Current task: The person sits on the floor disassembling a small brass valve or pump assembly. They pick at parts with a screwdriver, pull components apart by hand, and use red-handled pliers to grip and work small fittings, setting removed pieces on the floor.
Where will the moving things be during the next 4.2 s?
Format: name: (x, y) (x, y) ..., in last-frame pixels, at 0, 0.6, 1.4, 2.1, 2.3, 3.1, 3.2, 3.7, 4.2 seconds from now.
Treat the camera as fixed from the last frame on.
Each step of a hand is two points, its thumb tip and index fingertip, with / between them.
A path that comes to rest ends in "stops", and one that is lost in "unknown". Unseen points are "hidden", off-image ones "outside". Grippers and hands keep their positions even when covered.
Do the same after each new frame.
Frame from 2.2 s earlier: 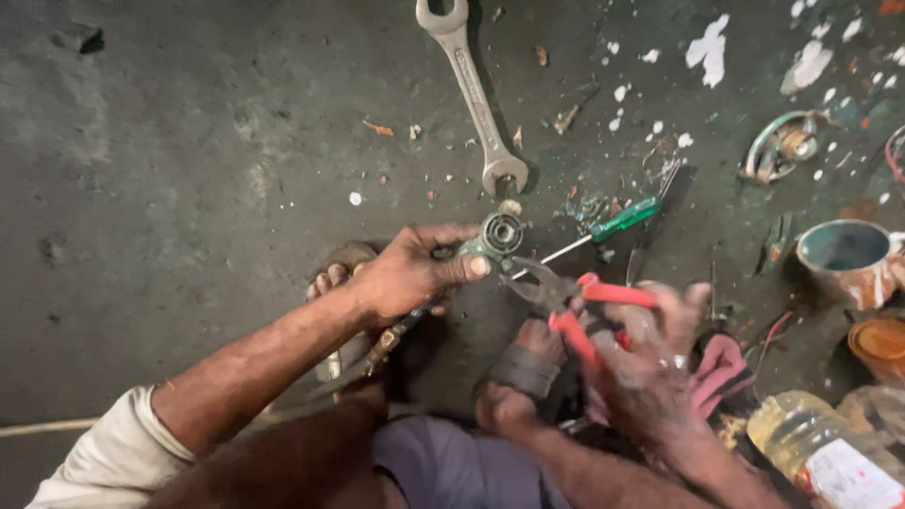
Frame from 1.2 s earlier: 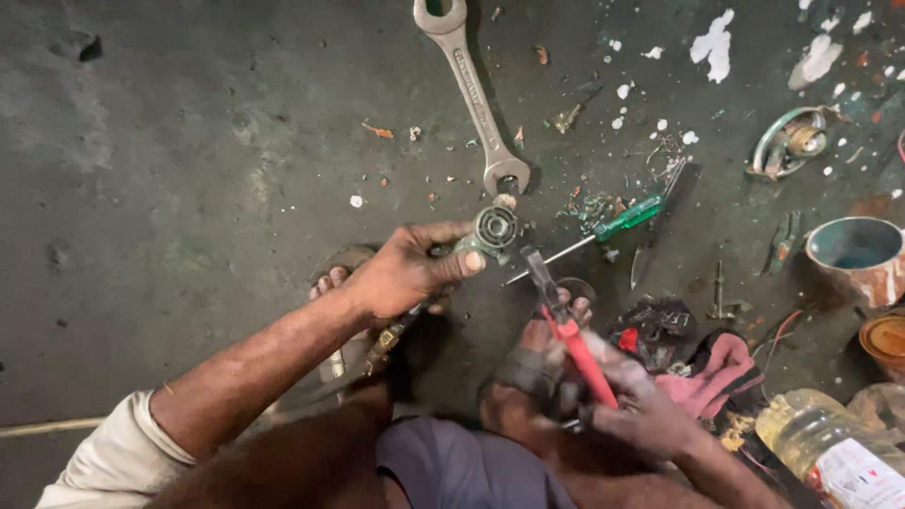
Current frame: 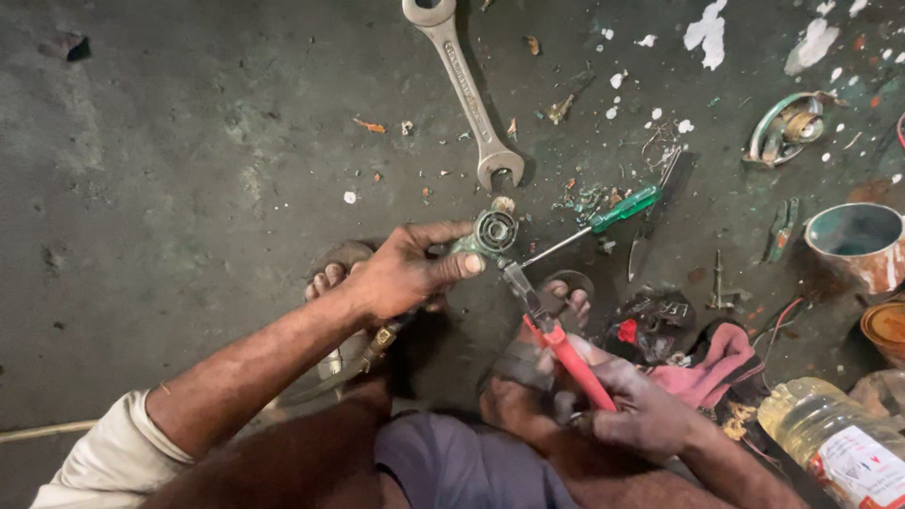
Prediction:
green metal spray gun body with hose: (478, 245) (474, 241) (475, 242) (470, 239) (476, 249) (498, 274) (498, 273) (497, 270) (496, 263)
red-handled pliers: (552, 331) (567, 314) (545, 331) (566, 302) (519, 310) (520, 324) stops
small green valve fitting: (505, 263) (500, 258) (514, 264) (497, 261) (497, 261) (520, 297) (518, 298) (520, 290) (519, 282)
left hand: (496, 261)/(503, 225) (487, 258)/(499, 229) (490, 255)/(498, 228) (479, 255)/(492, 233) (484, 261)/(498, 233) (501, 296)/(516, 255) (500, 295)/(514, 252) (501, 289)/(511, 249) (500, 283)/(513, 245)
right hand: (590, 430)/(549, 360) (582, 403)/(556, 388) (568, 422)/(529, 351) (567, 376)/(559, 342) (532, 370)/(539, 342) (514, 306)/(530, 286) (522, 309)/(525, 290) (519, 306)/(530, 271) (513, 303)/(530, 266)

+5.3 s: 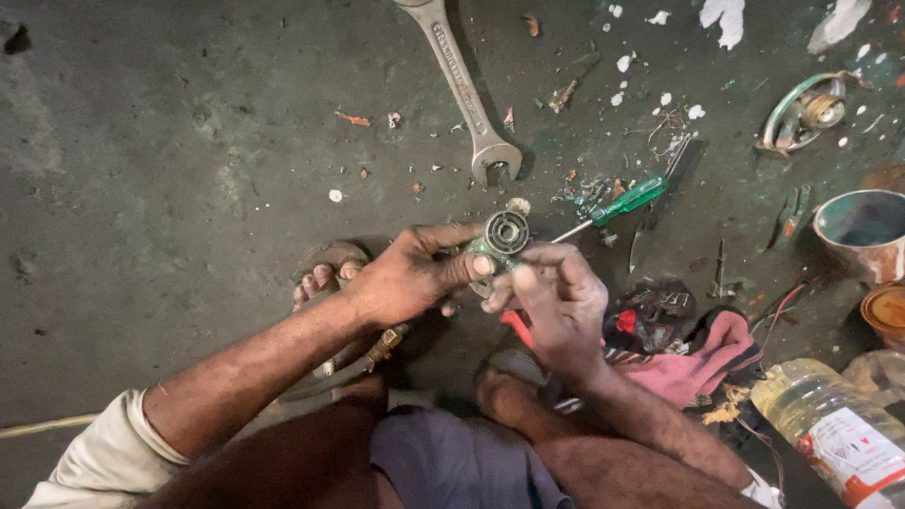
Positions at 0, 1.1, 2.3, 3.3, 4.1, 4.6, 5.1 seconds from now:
small green valve fitting: (513, 264) (516, 261) (550, 300) (541, 350) (539, 357) (527, 369) (523, 373)
small coil spring: hidden hidden hidden (524, 341) (520, 349) (509, 358) (505, 362)
left hand: (501, 262)/(517, 224) (509, 258)/(522, 220) (494, 220)/(507, 258) (527, 356)/(532, 334) (515, 360)/(524, 329) (516, 370)/(526, 346) (502, 376)/(509, 356)
right hand: (509, 283)/(523, 256) (516, 274)/(532, 256) (539, 319)/(557, 293) (535, 355)/(556, 338) (532, 353)/(552, 340) (529, 367)/(542, 359) (524, 375)/(538, 371)

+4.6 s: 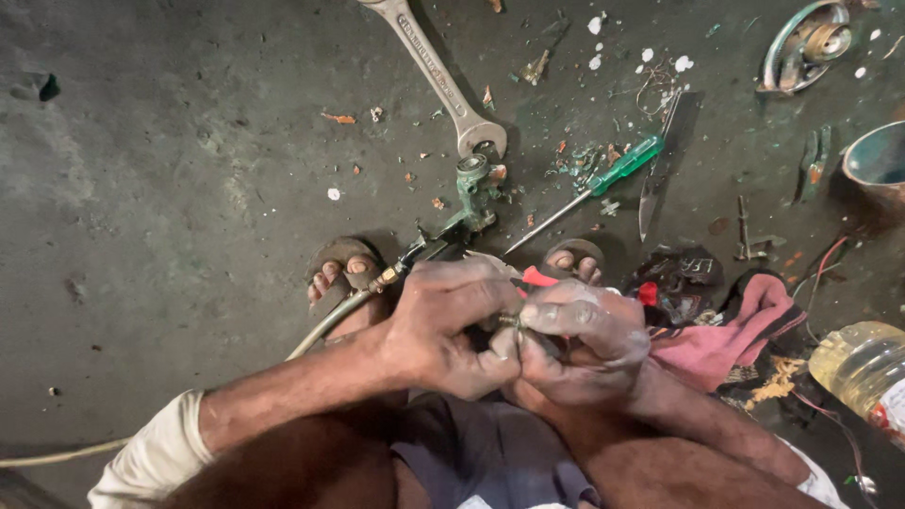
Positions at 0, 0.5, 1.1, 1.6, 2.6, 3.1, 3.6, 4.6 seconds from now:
left hand: (510, 330)/(514, 304) (498, 338)/(500, 316) (497, 340)/(497, 319) (504, 325)/(510, 296) (490, 331)/(501, 314) (496, 335)/(499, 309) (495, 332)/(501, 297) (498, 330)/(499, 313)
right hand: (527, 329)/(534, 316) (522, 337)/(530, 328) (519, 338)/(528, 329) (526, 325)/(539, 311) (507, 337)/(526, 325) (527, 333)/(529, 315) (518, 324)/(525, 310) (496, 341)/(517, 328)

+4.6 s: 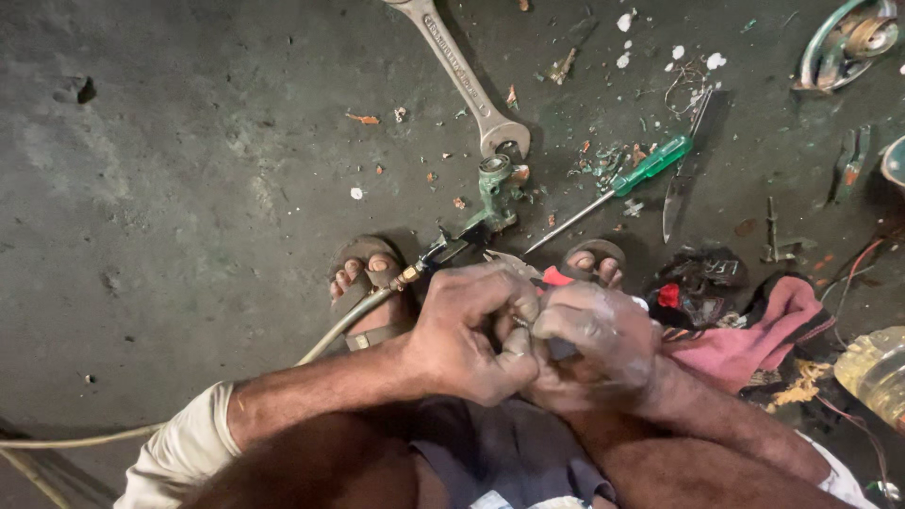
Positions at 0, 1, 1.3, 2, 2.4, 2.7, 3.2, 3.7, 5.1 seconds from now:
small green valve fitting: (526, 324) (532, 330) (535, 343) (526, 338) (528, 326) (528, 335) (521, 332) (522, 326) (530, 318)
left hand: (522, 331)/(524, 315) (522, 334)/(522, 319) (518, 340)/(521, 334) (516, 342)/(510, 328) (518, 335)/(515, 313) (520, 342)/(523, 321) (511, 334)/(508, 320) (515, 331)/(510, 317) (519, 321)/(518, 315)
right hand: (520, 342)/(542, 331) (545, 342)/(547, 323) (534, 352)/(546, 336) (532, 346)/(539, 327) (544, 342)/(551, 322) (540, 344)/(544, 345) (517, 335)/(532, 335) (530, 342)/(531, 330) (525, 352)/(537, 335)

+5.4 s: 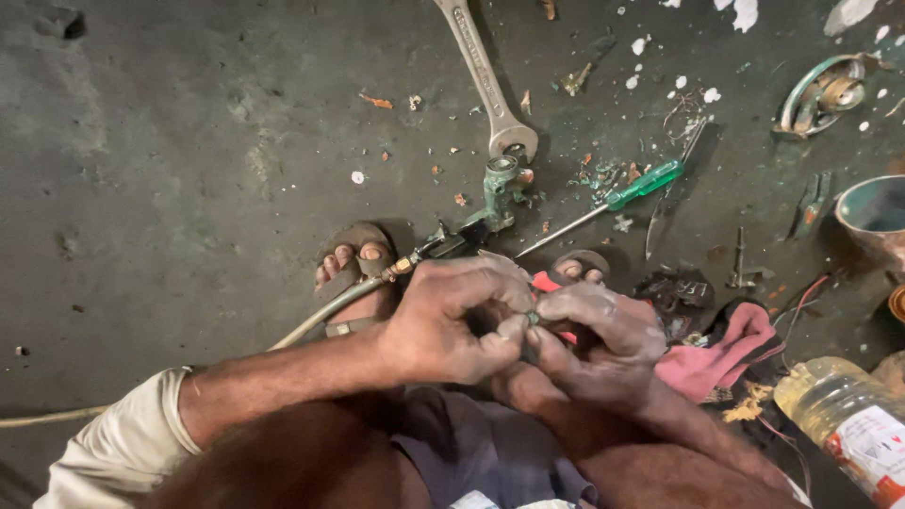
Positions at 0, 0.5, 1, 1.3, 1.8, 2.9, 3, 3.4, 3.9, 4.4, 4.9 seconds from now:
small green valve fitting: (532, 318) (523, 319) (545, 320) (540, 317) (527, 324) (542, 329) (540, 329) (531, 325) (553, 318) (550, 314) (597, 307)
small coil spring: hidden hidden (531, 320) (527, 318) hidden (529, 329) (526, 327) (520, 321) (506, 306) (480, 296) (502, 290)
left hand: (518, 326)/(522, 305) (517, 318)/(514, 323) (490, 295)/(483, 296) (498, 337)/(523, 286) (506, 336)/(516, 322) (484, 337)/(526, 309) (495, 355)/(528, 311) (517, 336)/(528, 311) (498, 325)/(504, 302) (508, 328)/(535, 282) (501, 310)/(529, 232)
right hand: (541, 328)/(550, 313) (506, 353)/(531, 348) (556, 327)/(567, 311) (546, 329)/(554, 307) (536, 337)/(542, 317) (548, 339)/(554, 317) (544, 339)/(552, 316) (539, 341)/(545, 320) (557, 327)/(567, 305) (552, 325)/(563, 302) (576, 326)/(574, 291)

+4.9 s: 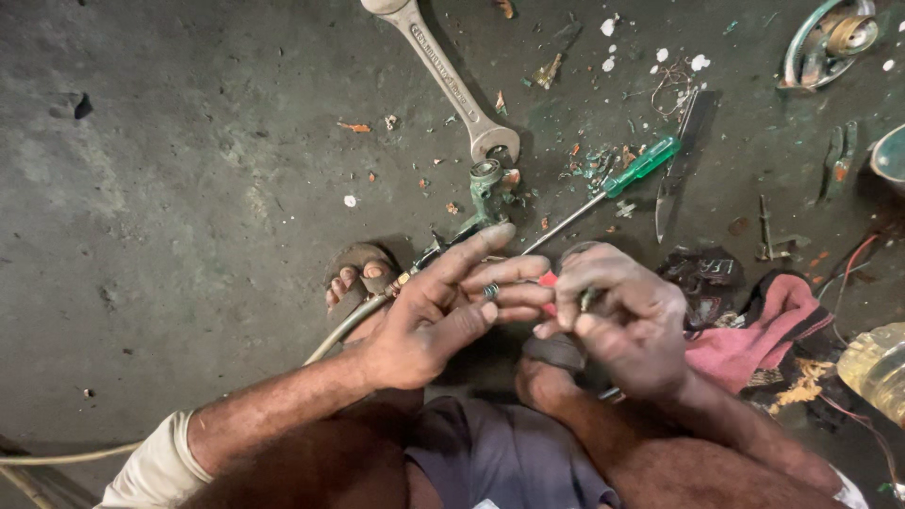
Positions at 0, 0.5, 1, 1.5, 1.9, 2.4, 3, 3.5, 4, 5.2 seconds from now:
small green valve fitting: (587, 298) (524, 300) (525, 306) (510, 298) (512, 298) (528, 294) (527, 306) (529, 313) (535, 310) (540, 319)
knife with dark handle: (676, 168) (676, 168) (676, 168) (676, 168) (756, 261) (684, 392) (695, 387) (689, 375) (710, 375) (712, 395)
left hand: (492, 311)/(511, 231) (513, 314)/(523, 245) (514, 323)/(526, 297) (498, 310)/(503, 281) (495, 308)/(518, 278) (513, 304)/(530, 281) (516, 314)/(531, 293) (519, 325)/(530, 303) (528, 328)/(534, 300) (532, 340)/(531, 310)
right hand: (569, 319)/(561, 285) (533, 310)/(534, 286) (533, 316)/(540, 306) (652, 182)/(700, 150) (750, 267)/(739, 246) (536, 392)/(662, 363) (646, 381)/(684, 356) (549, 388)/(646, 358) (681, 378)/(702, 349) (618, 395)/(645, 346)

